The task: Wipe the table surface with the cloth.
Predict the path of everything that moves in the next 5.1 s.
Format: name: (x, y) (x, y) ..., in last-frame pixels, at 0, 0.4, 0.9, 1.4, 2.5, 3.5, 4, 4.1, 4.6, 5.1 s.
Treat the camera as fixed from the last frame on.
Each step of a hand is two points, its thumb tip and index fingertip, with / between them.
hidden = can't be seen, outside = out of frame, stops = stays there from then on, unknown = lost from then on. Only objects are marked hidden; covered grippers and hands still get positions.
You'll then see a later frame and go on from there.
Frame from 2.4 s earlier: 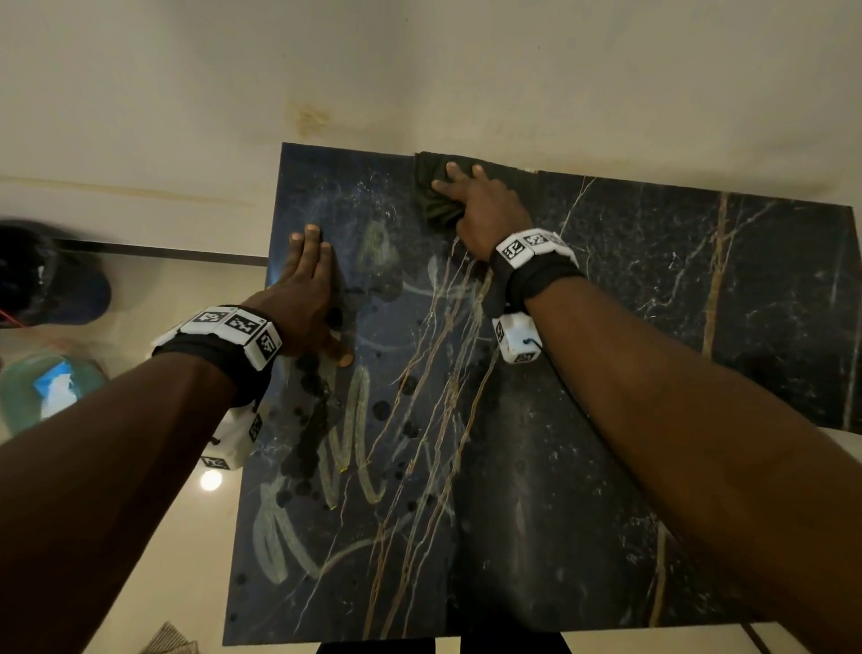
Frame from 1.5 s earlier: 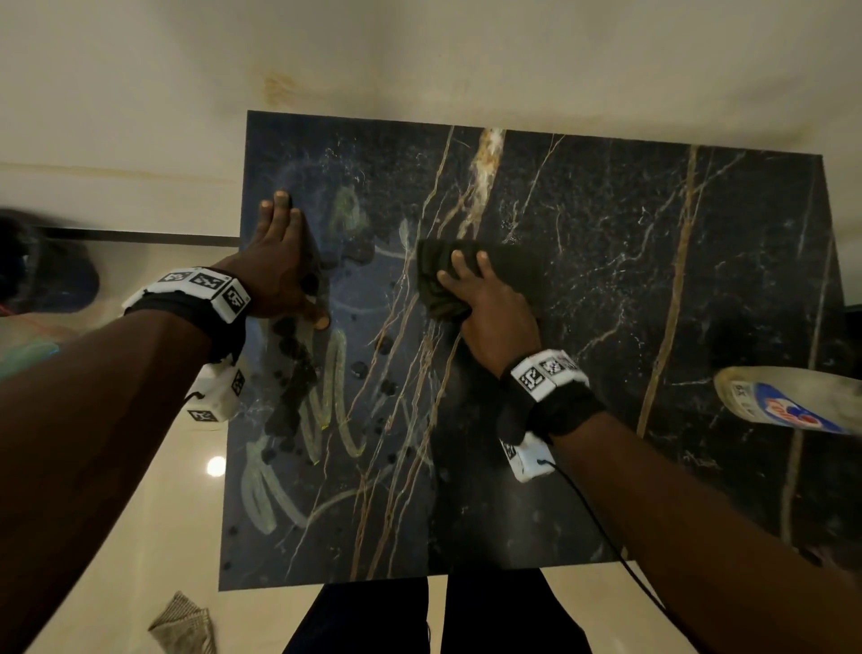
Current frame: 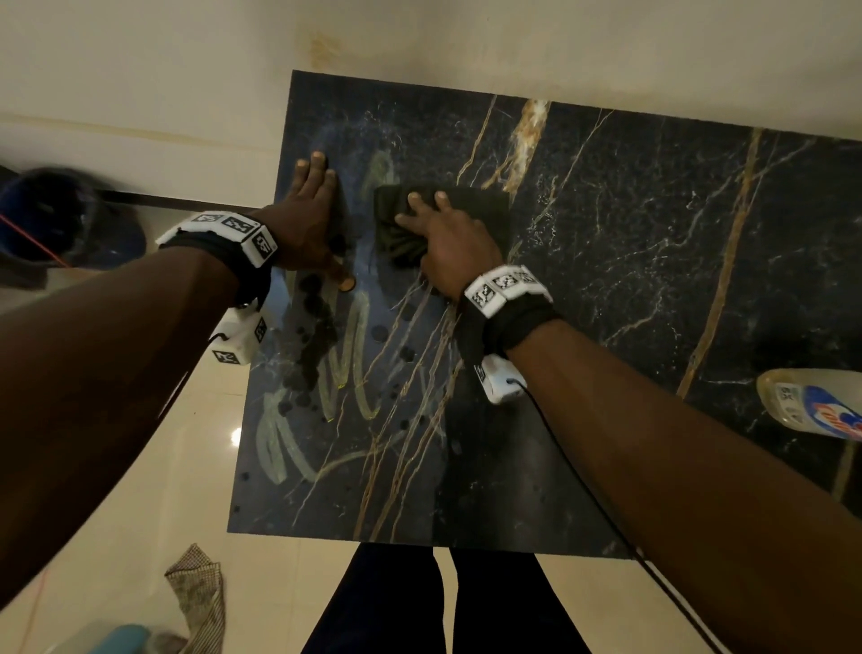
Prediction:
dark green cloth: (442, 222) (450, 257) (496, 183) (473, 249) (390, 356) (404, 421) (388, 403) (374, 441) (445, 419) (381, 482)
left hand: (351, 288)/(327, 171) (351, 289)/(326, 170) (351, 289)/(327, 172) (350, 287)/(325, 169) (330, 383)/(310, 288) (324, 380)/(310, 306) (311, 401)/(307, 333) (306, 413)/(309, 343) (298, 421)/(307, 366) (296, 427)/(307, 368)
right hand: (434, 254)/(398, 215) (456, 287)/(415, 251) (484, 218)/(457, 179) (462, 290)/(435, 240) (392, 399)/(352, 349) (411, 472)/(362, 426) (388, 454)/(344, 404) (374, 488)/(328, 439) (443, 465)/(406, 406) (375, 527)/(333, 479)

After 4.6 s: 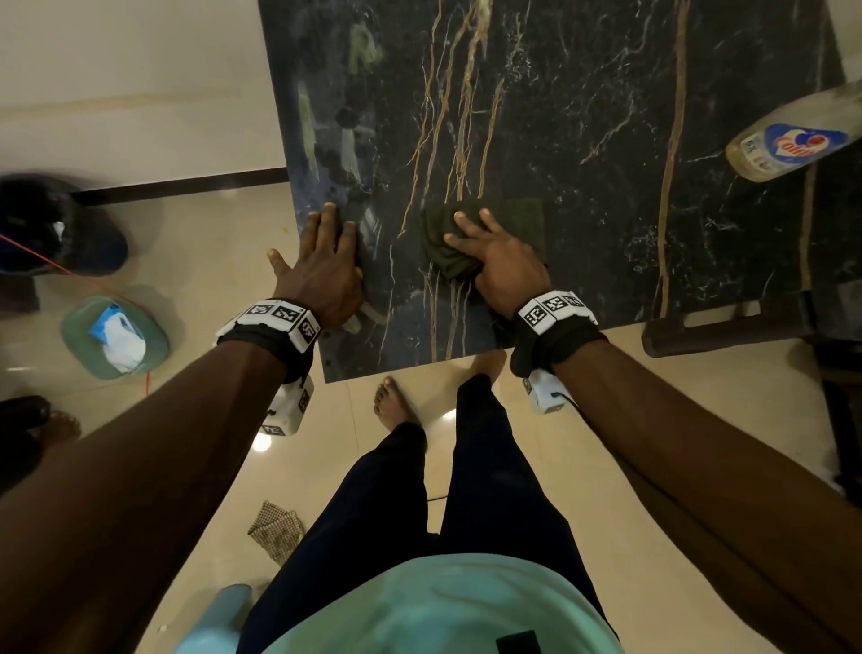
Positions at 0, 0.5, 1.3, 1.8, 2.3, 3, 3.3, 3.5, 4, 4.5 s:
dark green cloth: (482, 235) (443, 304) (471, 345) (396, 346) (353, 324) (352, 332) (338, 254) (360, 290) (409, 343) (350, 254)
left hand: (359, 271)/(350, 227) (359, 277)/(351, 229) (356, 274)/(351, 228) (308, 274)/(316, 282) (271, 320)/(306, 331) (263, 321)/(296, 330) (266, 310)/(297, 323) (269, 306)/(305, 318) (276, 291)/(317, 307) (279, 283)/(318, 293)
right hand: (490, 275)/(445, 238) (448, 343)/(402, 314) (480, 392)/(436, 353) (409, 391)/(360, 366) (363, 366)/(314, 343) (366, 364)/(321, 348) (348, 286)/(304, 262) (371, 329)/(325, 301) (434, 385)/(377, 372) (373, 282)/(320, 272)

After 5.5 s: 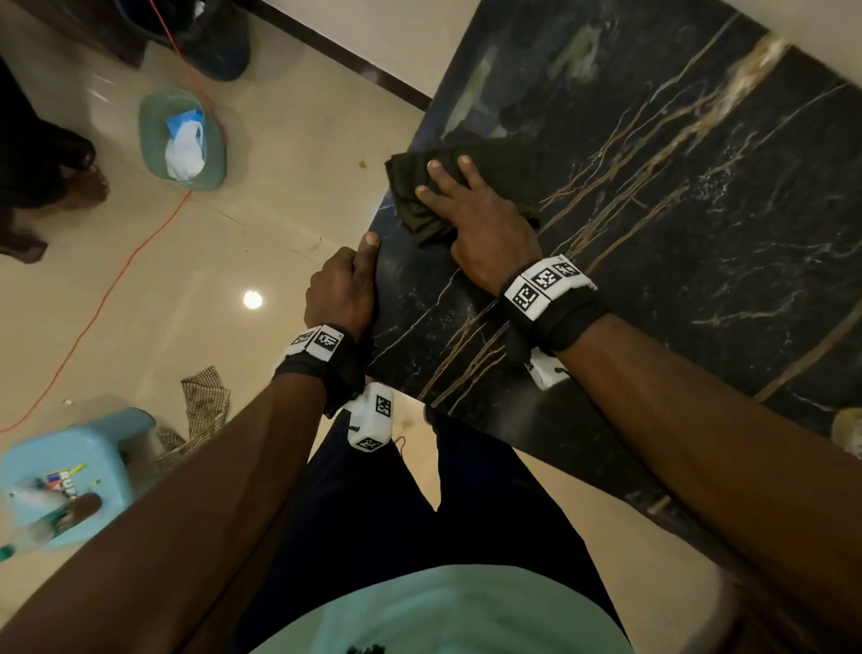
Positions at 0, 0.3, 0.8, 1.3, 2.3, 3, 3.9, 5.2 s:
dark green cloth: (462, 186) (472, 133) (511, 130) (509, 127) (501, 91) (546, 169) (574, 75) outside
left hand: (367, 232)/(368, 278) (365, 234)/(366, 280) (369, 232)/(369, 281) (441, 261)/(423, 198) (457, 271)/(462, 180) (467, 264)/(464, 172) (503, 260)/(512, 138) (502, 261)/(511, 138)
right hand: (466, 230)/(423, 184) (474, 180)/(434, 139) (497, 172)/(466, 124) (503, 173)/(464, 122) (487, 138)/(462, 82) (542, 217)/(511, 155) (566, 110)/(535, 57) outside

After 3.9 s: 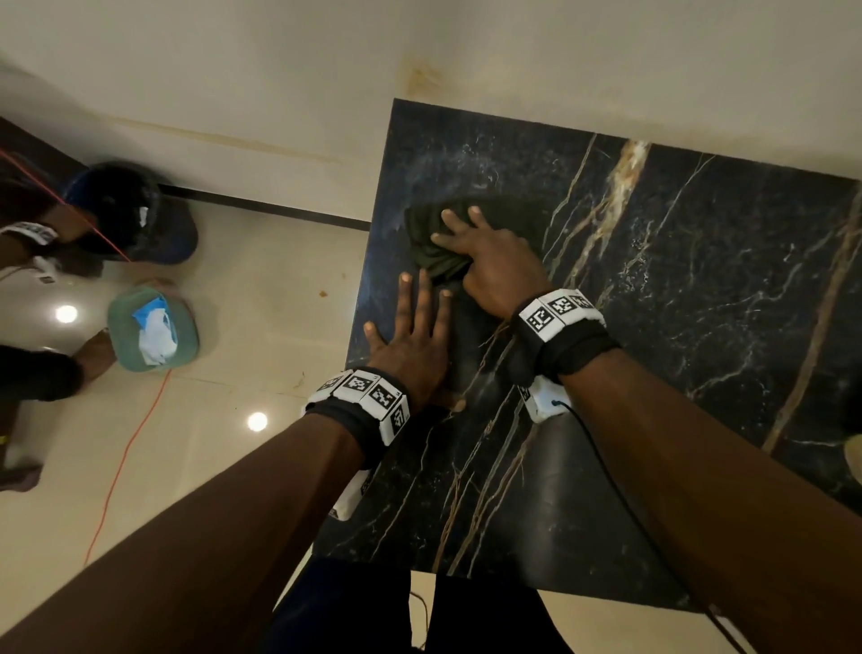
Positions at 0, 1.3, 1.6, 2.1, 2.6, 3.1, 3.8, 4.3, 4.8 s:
dark green cloth: (474, 235) (425, 140) (447, 134) (547, 200) (519, 89) (383, 91) (376, 105) (374, 146) (370, 201)
left hand: (469, 409)/(440, 295) (468, 409)/(439, 295) (465, 411)/(439, 296) (466, 407)/(439, 294) (454, 355)/(431, 247) stops
right hand: (478, 265)/(436, 228) (423, 172)/(390, 141) (449, 172)/(414, 139) (551, 238)/(509, 198) (549, 94)/(514, 94) (414, 85)/(400, 102) (393, 98)/(388, 107) (376, 118)/(382, 109) (371, 184)/(382, 182)

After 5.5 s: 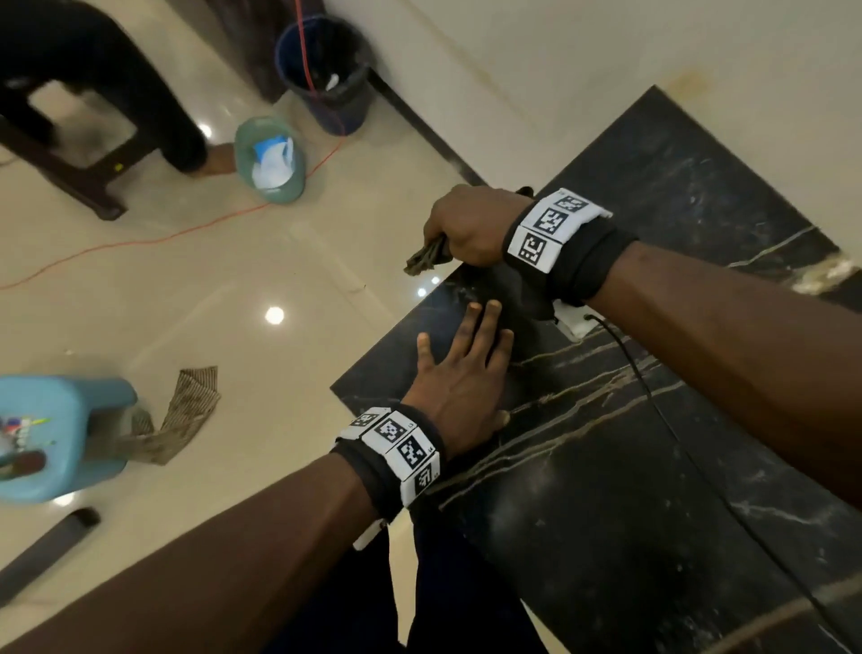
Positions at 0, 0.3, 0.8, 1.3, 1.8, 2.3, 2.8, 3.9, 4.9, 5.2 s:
dark green cloth: (442, 248) (391, 327) (333, 383) (332, 390) (317, 356) (309, 355) (301, 353) outside outside outside
left hand: (508, 409)/(505, 328) (466, 474)/(449, 379) (455, 470)/(455, 399) (453, 472)/(455, 400) (484, 521)/(467, 432) (488, 528)/(466, 432) (488, 524)/(466, 432) outside outside outside
right hand: (451, 247)/(439, 250) (400, 321)/(394, 325) (345, 381)/(336, 390) (345, 380)/(330, 390) (345, 426)/(346, 410) (340, 423)/(340, 407) (314, 411)/(319, 406) outside outside outside

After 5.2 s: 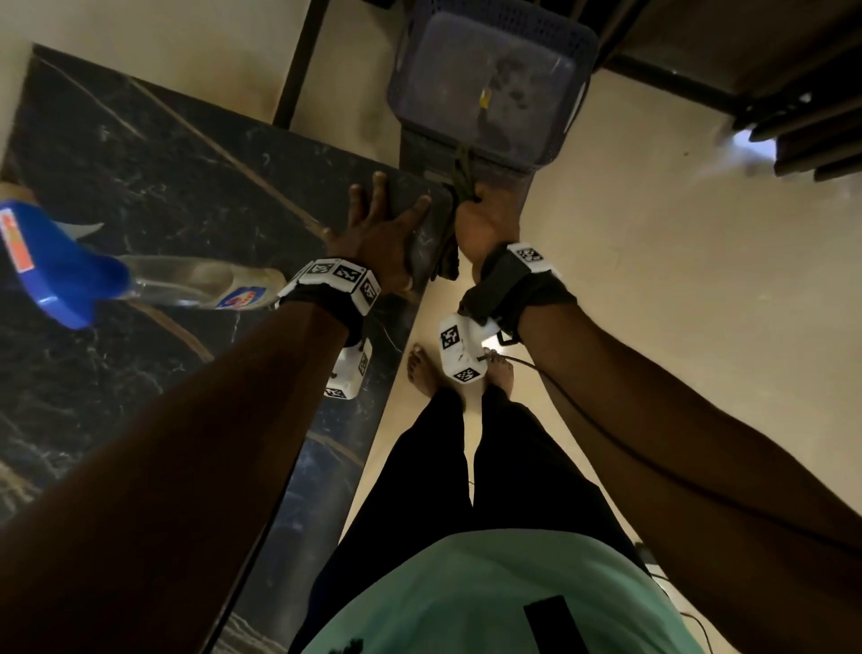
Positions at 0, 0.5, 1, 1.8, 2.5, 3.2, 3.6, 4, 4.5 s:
dark green cloth: (457, 209) (452, 216) (481, 200) (405, 167) (259, 57) (34, 33) (55, 50) (39, 24) (16, 86)
left hand: (410, 293)/(427, 202) (410, 290)/(425, 201) (410, 287)/(424, 202) (411, 289)/(428, 200) (221, 94)/(153, 94) (200, 109)/(109, 100) (201, 113)/(111, 100) stops
right hand: (464, 211)/(452, 211) (456, 221)/(446, 219) (494, 197)/(476, 197) (427, 170)/(428, 185) (249, 40)/(240, 55) (2, 27)/(47, 51) (61, 53)/(78, 64) (26, 20)/(54, 26) (17, 58)/(33, 64)

